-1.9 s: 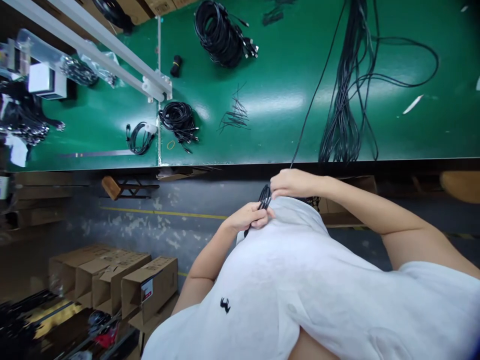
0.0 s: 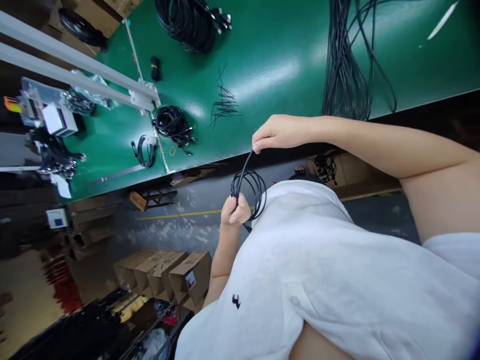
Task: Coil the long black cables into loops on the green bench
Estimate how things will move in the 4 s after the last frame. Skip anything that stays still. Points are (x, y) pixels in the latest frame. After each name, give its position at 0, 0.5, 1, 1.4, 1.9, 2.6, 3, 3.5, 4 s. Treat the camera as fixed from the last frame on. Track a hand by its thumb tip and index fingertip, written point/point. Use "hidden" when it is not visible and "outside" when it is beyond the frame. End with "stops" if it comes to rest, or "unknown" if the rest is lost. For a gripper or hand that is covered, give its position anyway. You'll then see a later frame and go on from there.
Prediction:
long black cable: (248, 192) (225, 190) (250, 190) (226, 182) (231, 194) (256, 181) (257, 202) (226, 173) (230, 196)
left hand: (234, 194)/(244, 206) (217, 183)/(227, 176) (221, 197)/(234, 197) (242, 181)/(247, 179) (185, 203)/(194, 184) (269, 193)/(271, 200) (257, 210)/(265, 215) (213, 181)/(228, 190) (217, 198)/(231, 199)
right hand: (253, 142)/(255, 148) (279, 205)/(284, 204) (280, 136)/(279, 144) (276, 199)/(282, 199) (310, 127)/(309, 130) (271, 186)/(272, 189) (251, 191)/(245, 190) (234, 166)/(241, 171) (233, 182)/(233, 184)

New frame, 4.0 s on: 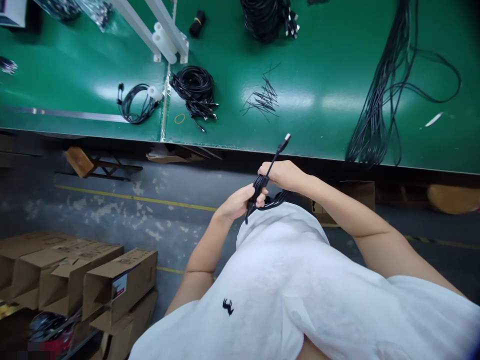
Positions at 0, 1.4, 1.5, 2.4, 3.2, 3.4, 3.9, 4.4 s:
long black cable: (261, 189) (264, 148) (266, 149) (251, 187) (259, 175) (246, 165) (253, 166) (251, 132)
left hand: (257, 185)/(265, 192) (266, 156)/(273, 164) (268, 157)/(274, 164) (256, 173)/(253, 175) (257, 166)/(252, 149) (244, 161)/(247, 139) (253, 155)/(246, 142) (255, 142)/(249, 132)
right hand: (265, 176)/(262, 178) (269, 162)/(276, 166) (265, 159)/(274, 163) (253, 175)/(247, 173) (255, 161)/(258, 161) (245, 151)/(252, 153) (248, 153)/(256, 154) (263, 138)/(264, 140)

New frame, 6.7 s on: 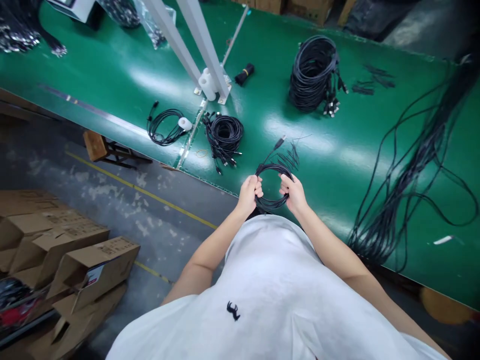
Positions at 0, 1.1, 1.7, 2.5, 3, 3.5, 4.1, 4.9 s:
long black cable: (272, 187) (240, 135) hidden hidden hidden hidden hidden hidden
long black cable: hidden hidden (353, 234) (283, 255) (279, 245) (297, 293) (257, 245) (280, 268)
left hand: (256, 171)/(259, 180) (244, 185)/(247, 183) (324, 269)/(330, 253) (276, 251)/(272, 253) (248, 260)/(258, 255) (300, 300)/(301, 291) (237, 250)/(248, 247) (268, 267)/(273, 279)
right hand: (280, 173)/(281, 174) (339, 244)/(336, 246) (341, 254)/(342, 254) unknown

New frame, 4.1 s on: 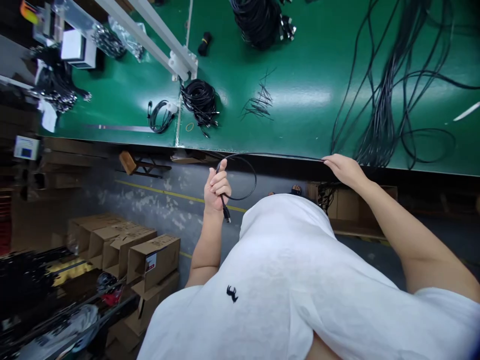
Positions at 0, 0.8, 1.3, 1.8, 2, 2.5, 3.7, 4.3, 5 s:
long black cable: (239, 172) (259, 182) (267, 185) (268, 187) (244, 174) (277, 194) (268, 197) (266, 189) (247, 181)
left hand: (213, 168)/(220, 161) (241, 173)/(246, 180) (278, 192)/(277, 198) (254, 188)/(260, 196) (230, 169)/(236, 172) (271, 196)/(277, 203) (251, 201)/(261, 203) (276, 203)/(277, 206) (264, 188)/(266, 186)
right hand: (324, 167)/(319, 168) (310, 160)/(305, 165) (281, 194)/(283, 194) (329, 150)/(323, 154) (320, 182)/(322, 186) (291, 185)/(295, 191) (312, 159)/(311, 168) (280, 191)/(287, 191) (285, 203)/(290, 203)

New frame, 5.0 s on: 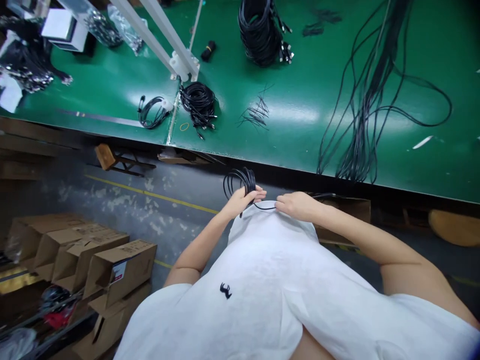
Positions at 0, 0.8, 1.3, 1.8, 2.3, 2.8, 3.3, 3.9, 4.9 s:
long black cable: (241, 184) (246, 203) (234, 211) (224, 176) (238, 160) (235, 161) (235, 192) (241, 176) (242, 146)
thin black twist tie: hidden hidden hidden (269, 126) (249, 179) (226, 168) hidden hidden hidden
left hand: (259, 191)/(260, 190) (251, 207)/(248, 210) (246, 224)/(242, 228) (230, 191)/(233, 202) (238, 172)/(242, 182) (233, 171)/(237, 164) (245, 181)/(248, 187) (251, 176)/(254, 170) (262, 159)/(254, 148)
right hand: (278, 207)/(282, 208) (251, 209)/(258, 206) (248, 222)/(254, 216) (269, 125)/(271, 131) (250, 177)/(252, 180) (238, 171)/(241, 176) (241, 182)/(248, 183) (251, 176)/(256, 178) (256, 149)/(258, 148)

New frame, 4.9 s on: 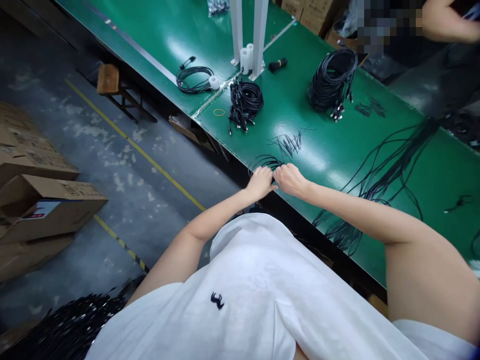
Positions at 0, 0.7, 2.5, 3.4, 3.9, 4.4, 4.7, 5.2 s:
long black cable: (269, 168) (283, 189) (260, 96) hidden hidden hidden hidden hidden
long black cable: hidden hidden hidden (329, 214) (328, 303) (290, 215) (267, 185) (282, 232)
left hand: (279, 190)/(277, 176) (288, 185)/(286, 182) (282, 158)/(281, 158) (299, 248)/(305, 237) (262, 218)/(261, 221) (259, 220)/(259, 220) (226, 176)/(236, 176) (284, 231)/(284, 234)
right hand: (279, 179)/(280, 178) (289, 180)/(288, 182) (301, 224)/(300, 230) (318, 231)/(318, 228) unknown

